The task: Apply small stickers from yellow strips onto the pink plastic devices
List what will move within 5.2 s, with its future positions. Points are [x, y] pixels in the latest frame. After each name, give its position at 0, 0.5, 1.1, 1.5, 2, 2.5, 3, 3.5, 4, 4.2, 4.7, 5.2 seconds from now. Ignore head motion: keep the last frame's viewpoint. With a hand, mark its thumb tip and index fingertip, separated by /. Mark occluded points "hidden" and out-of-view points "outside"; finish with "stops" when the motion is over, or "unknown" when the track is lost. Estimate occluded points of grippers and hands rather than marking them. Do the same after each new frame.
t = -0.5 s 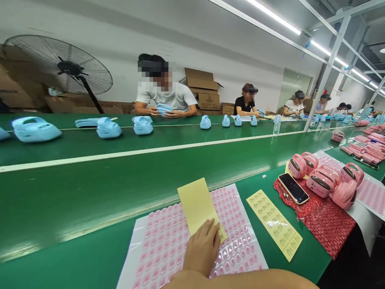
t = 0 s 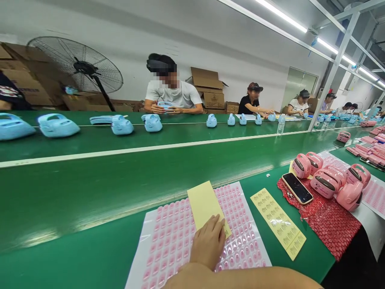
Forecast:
yellow sticker strip, mostly used: [208, 213] [209, 213] [211, 213] [211, 212] [213, 214] stops
left hand: [219, 229]/[225, 221] [223, 229]/[227, 223] [225, 231]/[227, 230] [226, 231]/[228, 229] [226, 230]/[228, 223] [228, 230]/[229, 216] [229, 230]/[232, 222] [229, 231]/[231, 227] [229, 232]/[231, 221] [229, 232]/[231, 231] [229, 231]/[231, 230] [229, 231]/[230, 227]

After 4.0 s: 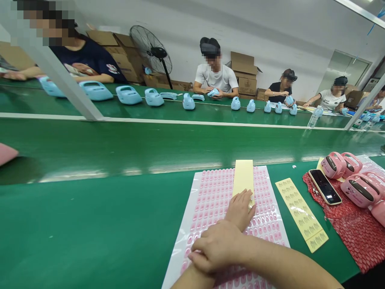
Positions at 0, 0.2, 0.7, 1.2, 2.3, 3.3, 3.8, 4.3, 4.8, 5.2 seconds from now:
left hand: [252, 205]/[255, 196] [252, 204]/[254, 204] [253, 204]/[254, 204] [253, 204]/[254, 201] [253, 204]/[254, 200] [253, 204]/[254, 202] [253, 204]/[254, 204] [253, 204]/[254, 194] [253, 204]/[254, 197] [253, 204]/[254, 201]

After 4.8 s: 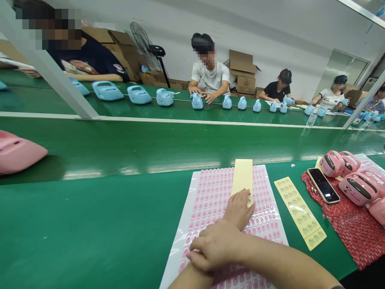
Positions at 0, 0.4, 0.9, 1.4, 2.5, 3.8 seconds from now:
right hand: [184, 260]/[197, 254] [183, 261]/[197, 253] [183, 261]/[197, 254] [183, 260]/[196, 254] [182, 261]/[196, 253] [246, 209]/[241, 201]

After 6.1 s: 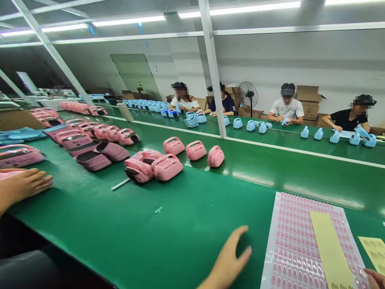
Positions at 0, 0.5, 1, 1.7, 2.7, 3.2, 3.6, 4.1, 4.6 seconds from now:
yellow sticker strip, mostly used: [329, 244] [329, 245] [331, 256] [332, 251] [323, 253] [305, 264] [308, 267] [311, 271] [311, 271]
pink plastic device with handle: [216, 157] [216, 155] [233, 163] [311, 243] [303, 232] [302, 231] [304, 232] [312, 241] [308, 238]
left hand: [244, 246]/[245, 228] [214, 151]/[212, 150] [232, 162]/[233, 163] outside/[324, 280] [285, 217]/[294, 214] [287, 216]/[298, 213] [292, 216]/[303, 216] [302, 224]/[301, 211] [299, 223]/[294, 209]

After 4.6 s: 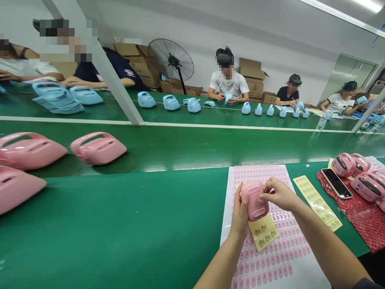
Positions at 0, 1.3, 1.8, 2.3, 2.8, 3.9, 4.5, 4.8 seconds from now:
pink plastic device with handle: [254, 200] [252, 199] [246, 196] [242, 197] [234, 197] [232, 198] [234, 199] [238, 198]
left hand: [248, 191]/[244, 183] [245, 191]/[244, 184] [240, 189]/[245, 186] [226, 192]/[240, 183] [221, 196]/[231, 186] [222, 199]/[238, 187] [226, 199]/[235, 186] [229, 197]/[238, 186]
right hand: [260, 197]/[260, 199] [259, 199]/[254, 204] [264, 223]/[261, 222] [277, 168]/[274, 165] [259, 178]/[256, 180] [243, 195]/[240, 198] [243, 200]/[243, 186] [247, 196]/[246, 189]

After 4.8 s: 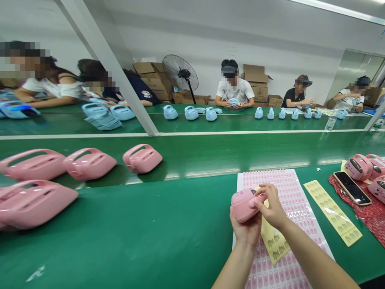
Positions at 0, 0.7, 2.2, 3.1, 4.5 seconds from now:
pink plastic device with handle: [247, 205] [261, 203] [269, 211] [269, 211] [273, 214]
left hand: [238, 204]/[246, 192] [262, 214]/[251, 187] [272, 230]/[269, 196] [271, 230]/[268, 195] [276, 234]/[273, 198]
right hand: [256, 203]/[254, 196] [284, 171]/[280, 171] [273, 201]/[272, 201] [272, 200]/[271, 202] [268, 204]/[266, 184]

